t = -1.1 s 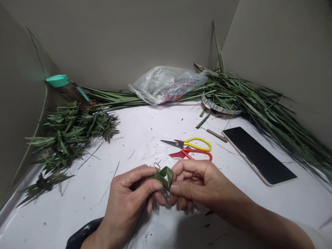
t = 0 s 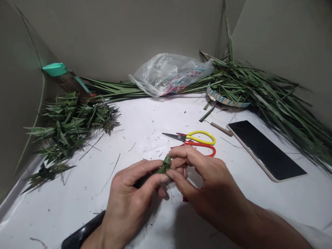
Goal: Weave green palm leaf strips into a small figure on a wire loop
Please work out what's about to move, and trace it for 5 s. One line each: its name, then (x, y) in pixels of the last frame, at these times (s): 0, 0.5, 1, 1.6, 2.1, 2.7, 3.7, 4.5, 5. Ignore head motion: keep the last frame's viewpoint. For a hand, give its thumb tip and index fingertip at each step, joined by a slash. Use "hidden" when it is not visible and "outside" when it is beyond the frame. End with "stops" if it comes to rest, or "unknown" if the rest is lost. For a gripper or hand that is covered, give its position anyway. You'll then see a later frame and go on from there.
green palm leaf figure with loop: (164, 168) (164, 166) (163, 167) (163, 169) (160, 171) (157, 170) (162, 170) (136, 145) (161, 175)
left hand: (167, 174)/(172, 168) (167, 173)/(172, 170) (169, 172)/(173, 160) (167, 170)/(167, 166) (166, 170)/(163, 167) (163, 171)/(160, 161) (163, 166)/(162, 156) (142, 146)/(138, 143) (164, 166)/(163, 166)
right hand: (174, 169)/(169, 168) (172, 166)/(167, 158) (172, 164)/(167, 164) (169, 165)/(163, 171) (167, 166)/(160, 173) (171, 170)/(161, 169) (174, 164)/(167, 167) (182, 181)/(183, 202) (165, 178)/(165, 179)

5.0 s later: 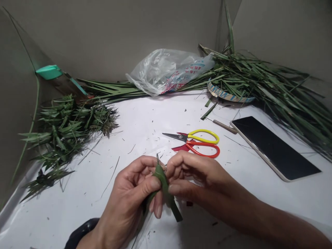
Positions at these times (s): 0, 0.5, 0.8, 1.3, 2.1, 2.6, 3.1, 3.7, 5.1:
green palm leaf figure with loop: (162, 182) (160, 183) (163, 182) (167, 181) (167, 183) (168, 189) (165, 182) (170, 183) (165, 178)
left hand: (165, 171)/(164, 171) (164, 174)/(161, 170) (166, 175)/(164, 172) (171, 177)/(174, 182) (170, 173)/(175, 178) (172, 166)/(173, 167) (168, 183)/(167, 186) (174, 174)/(169, 176) (170, 170)/(172, 176)
right hand: (165, 184)/(166, 186) (169, 208)/(165, 194) (176, 202)/(169, 191) (183, 197)/(181, 206) (174, 179)/(191, 202) (180, 223)/(171, 215) (181, 190)/(178, 198) (185, 189)/(184, 200) (189, 175)/(197, 202)

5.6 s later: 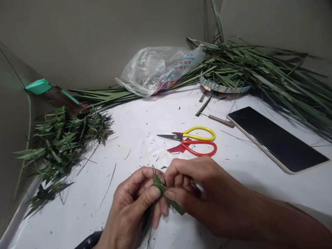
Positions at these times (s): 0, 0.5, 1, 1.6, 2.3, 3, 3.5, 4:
green palm leaf figure with loop: (159, 186) (156, 192) (158, 192) (157, 191) (157, 193) (165, 205) hidden hidden
left hand: (162, 182)/(163, 185) (166, 188)/(167, 191) (169, 188)/(164, 189) (166, 189)/(163, 191) (166, 194)/(161, 194) (163, 213)/(166, 203) unknown
right hand: (171, 189)/(173, 198) (173, 185)/(177, 194) (174, 185)/(172, 197) (175, 186)/(170, 195) (175, 194)/(177, 197) (174, 206)/(181, 206) unknown

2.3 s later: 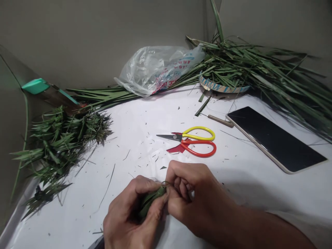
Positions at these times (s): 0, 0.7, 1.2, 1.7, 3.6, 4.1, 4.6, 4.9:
green palm leaf figure with loop: (156, 194) (164, 206) hidden hidden (157, 194) (156, 186) (154, 185) (154, 191)
left hand: (165, 195)/(160, 195) (163, 214)/(165, 204) unknown
right hand: (174, 194)/(176, 198) (174, 207)/(180, 208) unknown

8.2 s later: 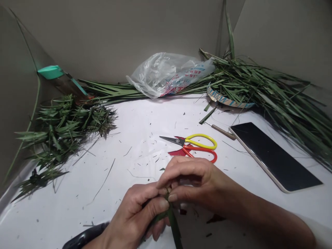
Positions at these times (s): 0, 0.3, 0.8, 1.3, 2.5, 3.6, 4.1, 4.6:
green palm leaf figure with loop: (168, 208) (166, 208) (167, 212) (167, 212) (158, 210) (155, 199) (158, 189) hidden
left hand: (171, 195)/(173, 219) (169, 194)/(170, 212) (169, 194)/(176, 203) (170, 193)/(178, 198) (163, 190)/(170, 205) (156, 181)/(160, 189) (164, 182)/(162, 189) unknown
right hand: (164, 200)/(158, 193) (164, 195)/(159, 194) (167, 202)/(162, 198) (165, 198)/(162, 202) (175, 198)/(165, 215) (166, 198)/(167, 206) (172, 187)/(175, 197) (179, 170)/(179, 177)

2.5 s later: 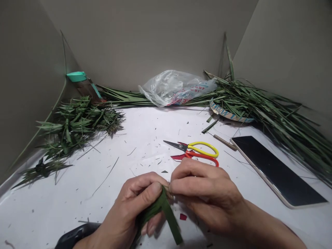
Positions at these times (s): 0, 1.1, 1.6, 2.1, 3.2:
green palm leaf figure with loop: (162, 202) (159, 193) (162, 185) hidden (157, 179)
left hand: (168, 183)/(173, 200) (161, 173)/(164, 184) (168, 177)/(166, 186) unknown
right hand: (178, 194)/(168, 205) (169, 194)/(170, 202) (175, 186)/(178, 194) (183, 171)/(182, 177) (206, 159)/(201, 164)

